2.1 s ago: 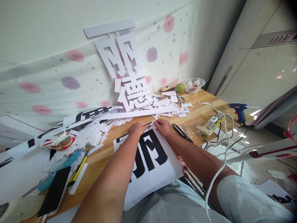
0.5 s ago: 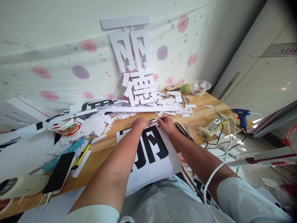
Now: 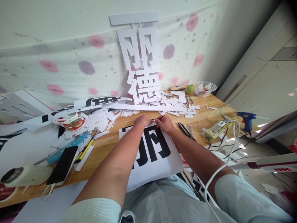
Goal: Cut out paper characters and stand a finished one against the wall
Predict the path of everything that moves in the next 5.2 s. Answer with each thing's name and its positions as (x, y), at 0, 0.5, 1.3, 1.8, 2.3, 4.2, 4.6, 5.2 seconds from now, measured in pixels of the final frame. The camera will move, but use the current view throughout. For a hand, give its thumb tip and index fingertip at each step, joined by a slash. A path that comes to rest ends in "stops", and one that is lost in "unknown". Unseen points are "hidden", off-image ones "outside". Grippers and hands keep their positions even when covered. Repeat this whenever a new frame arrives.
red pencil: (159, 118) (159, 119) (165, 115) (162, 116) (162, 117) (156, 126) (155, 120) (147, 126)
narrow white straightedge strip: (152, 124) (152, 124) (155, 122) (153, 123) (153, 123) (147, 125) (148, 125) (142, 128)
left hand: (154, 121)/(146, 122) (155, 121)/(147, 121) (155, 121)/(147, 121) (154, 121)/(146, 122) (155, 121)/(147, 121) (147, 124)/(139, 123) stops
right hand: (155, 119)/(156, 123) (156, 119)/(156, 122) (161, 117)/(161, 120) (158, 118)/(158, 121) (157, 118)/(157, 122) (159, 124)/(155, 122) (153, 121)/(150, 117) (144, 123)/(145, 128)

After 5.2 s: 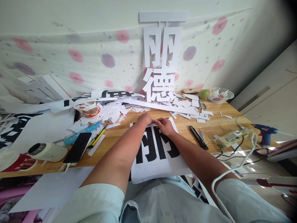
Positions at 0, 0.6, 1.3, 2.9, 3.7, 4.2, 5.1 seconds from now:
red pencil: (158, 123) (157, 122) (156, 122) (170, 121) (163, 119) (160, 120) (171, 116)
narrow white straightedge strip: (153, 125) (152, 124) (151, 125) (158, 123) (155, 123) (153, 124) (159, 123)
right hand: (155, 120)/(155, 125) (153, 121)/(153, 125) (152, 122)/(151, 125) (165, 119)/(165, 123) (158, 118)/(159, 122) (157, 119)/(157, 123) (167, 115)/(167, 117)

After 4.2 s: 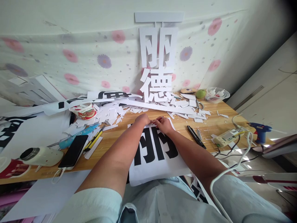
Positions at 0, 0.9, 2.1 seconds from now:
red pencil: (158, 120) (169, 116) (162, 121)
narrow white straightedge strip: (151, 125) (158, 123) (148, 126)
left hand: (155, 122)/(147, 122) (155, 122)/(146, 121) (143, 128)/(137, 126)
right hand: (155, 120)/(155, 124) (165, 115)/(165, 118) (163, 126)/(159, 124)

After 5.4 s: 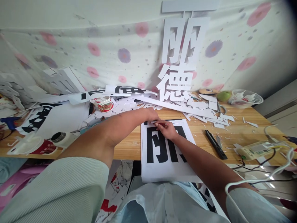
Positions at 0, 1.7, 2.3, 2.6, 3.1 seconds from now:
red pencil: (160, 124) (149, 125) stops
right hand: (155, 123)/(155, 125) (151, 134)/(146, 130) stops

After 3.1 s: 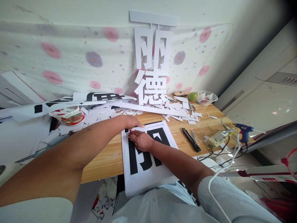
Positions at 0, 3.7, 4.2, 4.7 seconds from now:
red pencil: (131, 131) (154, 126) (138, 131) (140, 129)
narrow white straightedge strip: (143, 129) hidden hidden (136, 132)
right hand: (133, 141)/(129, 138) (150, 124)/(151, 128) (131, 131)/(132, 133) (135, 129)/(135, 132)

